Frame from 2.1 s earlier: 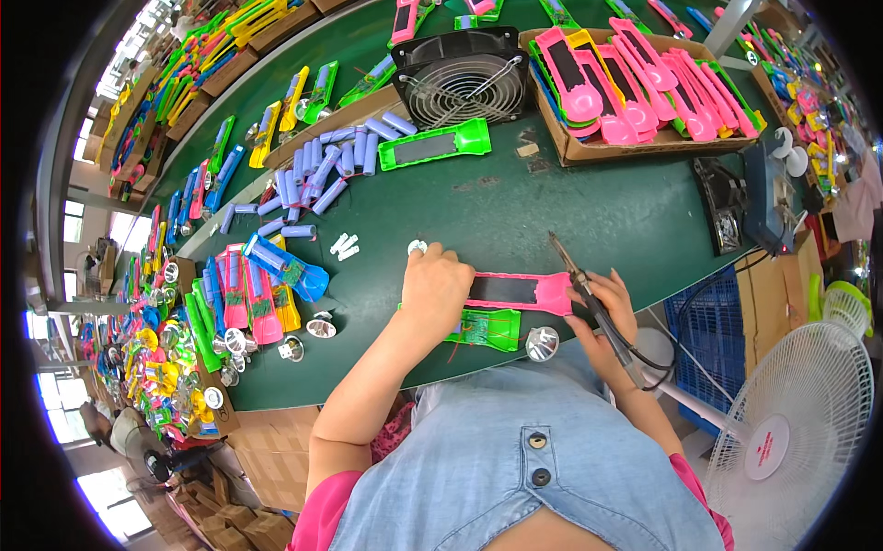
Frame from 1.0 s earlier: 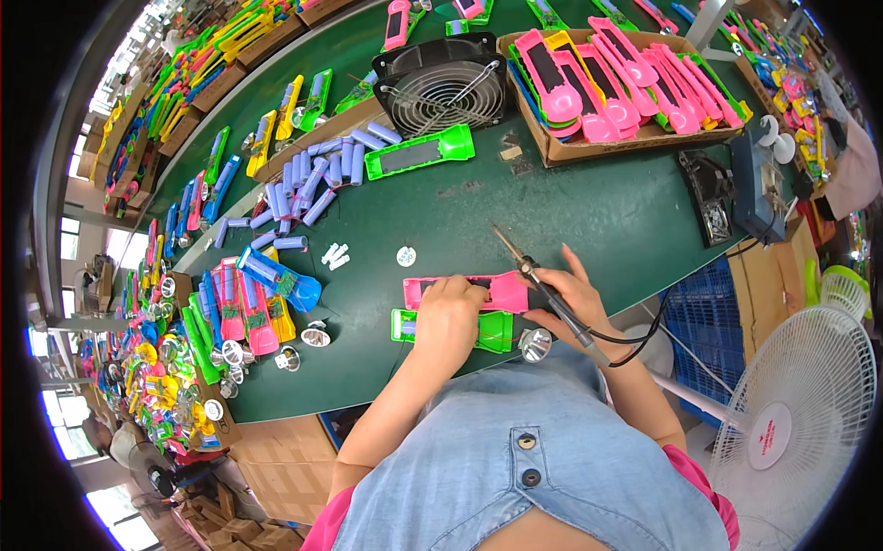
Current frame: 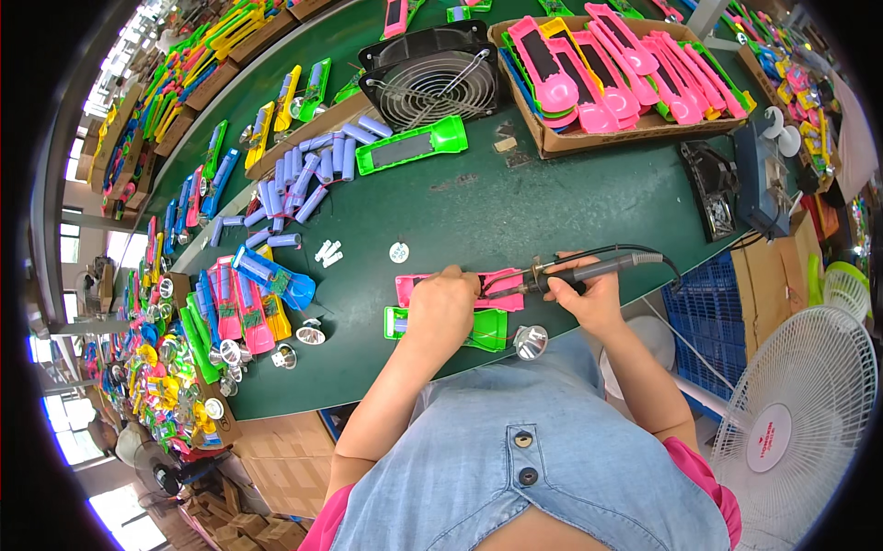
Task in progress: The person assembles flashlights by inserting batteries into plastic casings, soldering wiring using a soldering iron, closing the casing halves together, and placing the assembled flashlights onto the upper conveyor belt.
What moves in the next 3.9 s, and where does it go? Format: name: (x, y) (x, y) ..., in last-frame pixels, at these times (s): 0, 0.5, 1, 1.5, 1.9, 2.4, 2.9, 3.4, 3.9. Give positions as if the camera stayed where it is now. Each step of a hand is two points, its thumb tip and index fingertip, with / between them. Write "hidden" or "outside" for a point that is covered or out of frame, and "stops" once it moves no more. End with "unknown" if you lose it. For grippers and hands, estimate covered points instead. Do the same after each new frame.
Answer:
soldering iron: (582, 273) (569, 308) (514, 316) (545, 279) (583, 331) (583, 318) (578, 317) (592, 317) (585, 321)
pink casing half with solar panel: (461, 289) (460, 289) (458, 286) (464, 259) stops
green casing with battery and circuit board: (447, 326) (447, 326) (447, 326) (462, 296) stops
left hand: (470, 292)/(468, 291) (470, 291)/(468, 291) (469, 300)/(470, 293) (471, 319)/(472, 310) (484, 311)/(478, 307) (470, 312)/(466, 311) (472, 316)/(468, 315) (472, 314)/(468, 313) (405, 350)/(422, 336)
right hand: (550, 283)/(550, 269) (540, 314)/(551, 290) (495, 354)/(503, 293) (518, 315)/(521, 245) (549, 330)/(558, 301) (563, 321)/(573, 298) (561, 320)/(567, 301) (573, 321)/(582, 301) (569, 324)/(575, 304)

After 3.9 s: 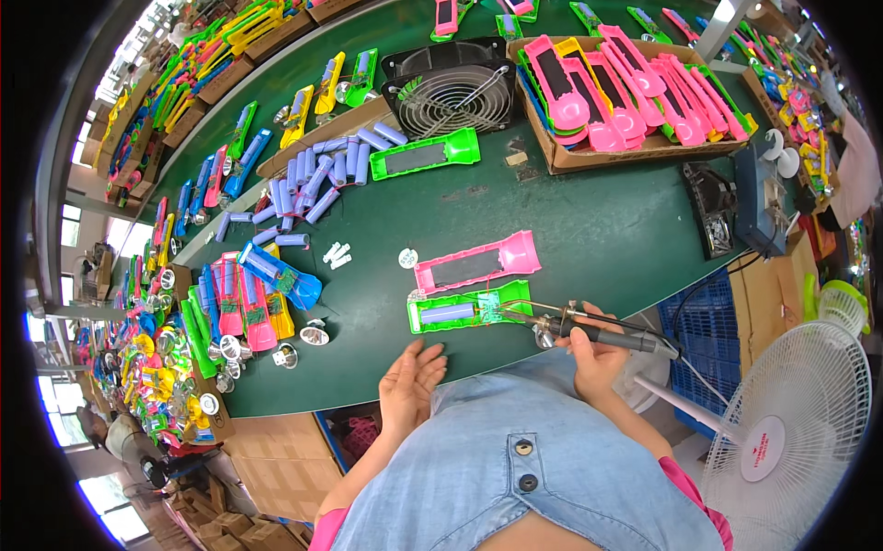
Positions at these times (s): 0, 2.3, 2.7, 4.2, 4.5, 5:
soldering iron: (586, 332) (579, 338) (578, 338) (651, 303) (666, 283) (652, 284)
pink casing half with solar panel: (476, 264) (476, 264) (476, 264) (472, 271) (469, 275) outside
green casing with battery and circuit board: (469, 309) hidden hidden (474, 306) (489, 292) (424, 3)
right hand: (570, 335)/(576, 316) (561, 339)/(565, 326) (558, 340)/(564, 325) (634, 298)/(647, 282) (653, 274)/(662, 262) (644, 284)/(656, 271)

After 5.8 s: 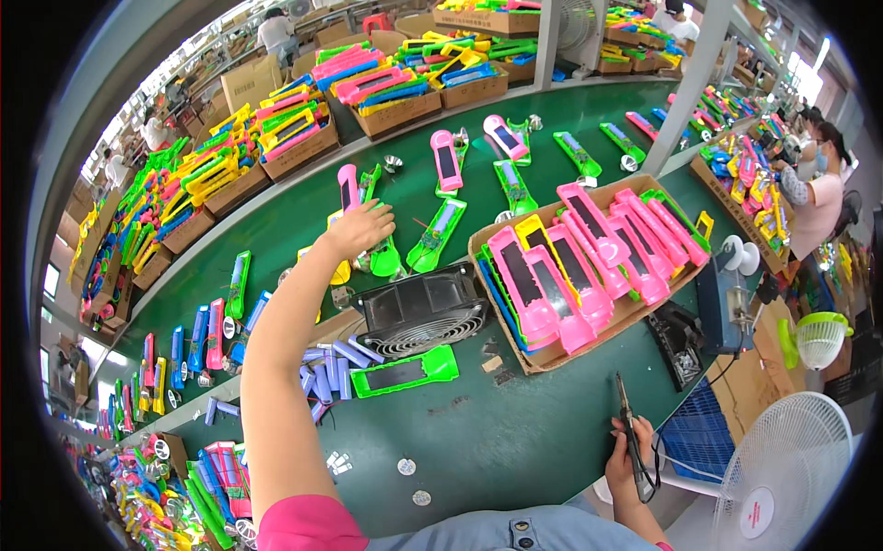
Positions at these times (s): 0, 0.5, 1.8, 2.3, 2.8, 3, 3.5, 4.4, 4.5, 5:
soldering iron: (631, 435) (655, 335) (552, 486) (534, 474) (530, 475) (543, 481) (576, 478) (551, 481) (546, 485) (577, 459)
pink casing half with solar panel: (592, 223) (592, 223) (490, 479) (478, 476) (477, 478) (478, 478) (491, 478) (477, 487) (470, 488) (469, 484)
green casing with battery and circuit board: (381, 245) (497, 452) (472, 530) stops
left hand: (378, 234)/(390, 223) (409, 408)/(448, 364) (442, 496)/(443, 497) (446, 489)/(447, 490) (442, 490)/(445, 488) (441, 491)/(444, 489) (442, 487)/(443, 488) (489, 504)/(493, 500) (485, 497)/(488, 495) (479, 488)/(479, 487)
right hand: (623, 435)/(631, 421) (633, 311)/(647, 285) (532, 498)/(537, 480) (523, 477)/(521, 470) (517, 479)/(515, 471) (531, 486)/(529, 474) (549, 494)/(565, 464) (526, 495)/(532, 465) (522, 499)/(527, 470) (562, 471)/(560, 457)

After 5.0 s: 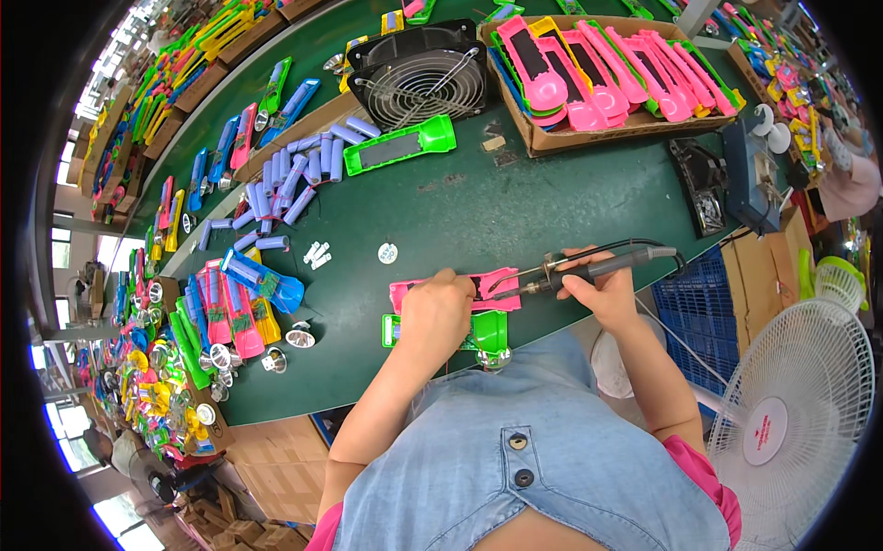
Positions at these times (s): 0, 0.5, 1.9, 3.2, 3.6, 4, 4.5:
soldering iron: (582, 271) (574, 274) (528, 286) (570, 331) stops
pink casing half with solar panel: (457, 292) (455, 292) (453, 277) stops
green casing with battery and circuit board: (446, 331) (446, 331) (458, 315) stops
left hand: (466, 295)/(467, 294) (467, 294)/(467, 294) (461, 338)/(466, 329) (463, 330)/(457, 328) (462, 330)/(457, 328) (461, 328)/(456, 326) (398, 361)/(415, 350)
right hand: (563, 282)/(563, 266) (550, 284)/(550, 269) (503, 293)/(500, 254) (550, 334)/(557, 318) (552, 332)/(556, 317) (562, 337)/(566, 319) (560, 331)/(562, 317)

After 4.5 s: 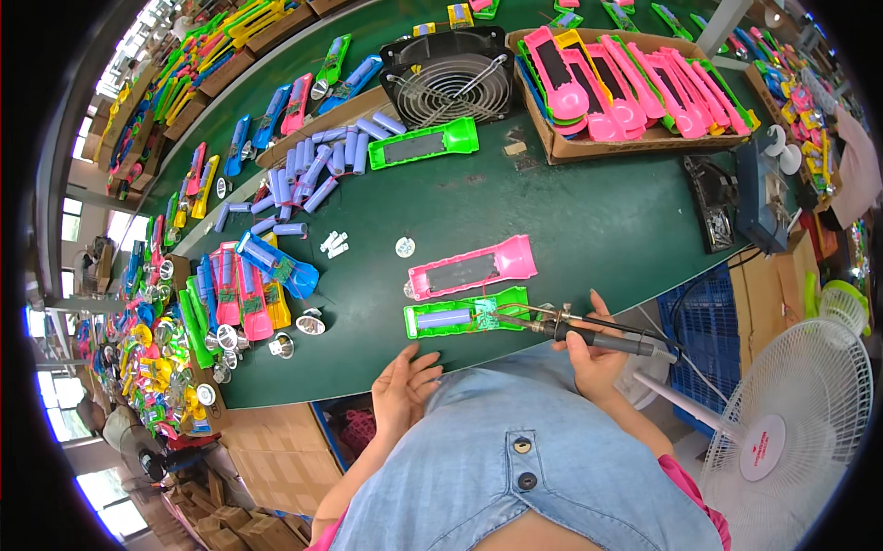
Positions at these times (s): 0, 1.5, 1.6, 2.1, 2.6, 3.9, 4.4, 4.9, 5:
soldering iron: (582, 335) (580, 349) (580, 349) (577, 351) (599, 342) (659, 279) (655, 279) (663, 277) (680, 249)
pink casing half with solar panel: (472, 269) (472, 269) (472, 269) (472, 269) (472, 269) (431, 16) (402, 11) stops
green casing with battery and circuit board: (466, 314) (466, 313) (466, 313) (466, 314) (467, 312) (461, 29) (426, 10) stops
yellow casing with battery and circuit board: (424, 30) (424, 30) (424, 30) (424, 30) (424, 30) (424, 30) (424, 30) outside outside
left hand: (405, 356)/(422, 347) (462, 349)/(476, 334) (462, 350)/(477, 332) (464, 349)/(480, 330) (466, 346)/(485, 328) (410, 49)/(376, 32) (459, 34)/(479, 29) outside outside
right hand: (566, 335)/(569, 322) (565, 347)/(571, 333) (563, 348)/(569, 334) (559, 352)/(565, 336) (580, 338)/(583, 326) (650, 267)/(659, 255) (649, 276)/(657, 265) (657, 264)/(666, 250) (664, 227)/(675, 208)

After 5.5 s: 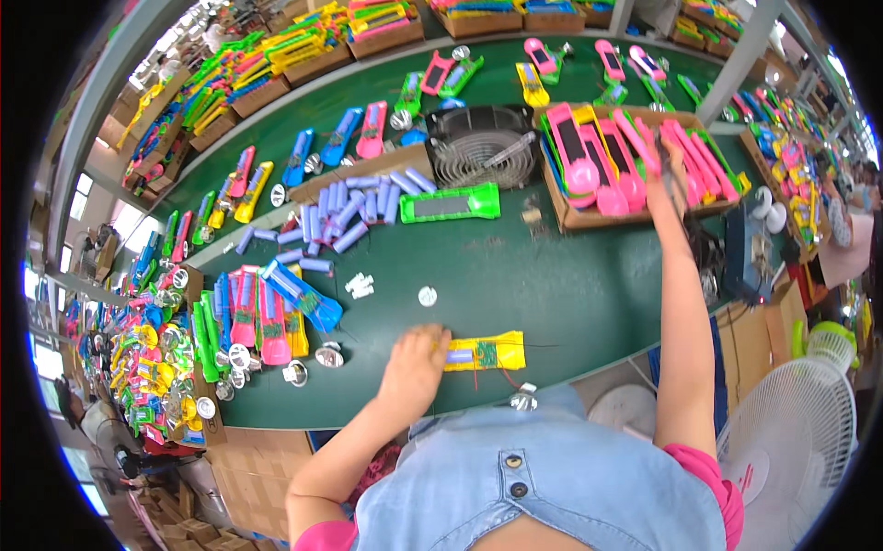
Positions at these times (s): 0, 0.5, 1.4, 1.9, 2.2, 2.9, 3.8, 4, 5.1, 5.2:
soldering iron: (676, 186) (597, 345) (560, 337) (553, 339) (583, 350) (579, 338) (598, 351) (595, 338) (535, 362) (524, 363)
pink casing half with solar panel: (636, 142) (554, 301) (496, 340) (494, 340) (503, 340) (510, 336) (478, 335) stops
left hand: (435, 365)/(447, 333) (519, 363)/(530, 351) (464, 336)/(464, 339) (461, 335)/(462, 335) (461, 335)/(462, 337) (484, 352)/(487, 339) (488, 339)/(489, 338) stops
right hand: (653, 157)/(662, 137) (590, 333)/(599, 309) (545, 335)/(543, 330) (536, 339)/(535, 331) (559, 347)/(562, 334) (553, 359)/(569, 326) (571, 354)/(577, 337) (579, 341)/(582, 330) (512, 384)/(534, 337) (501, 396)/(519, 340)

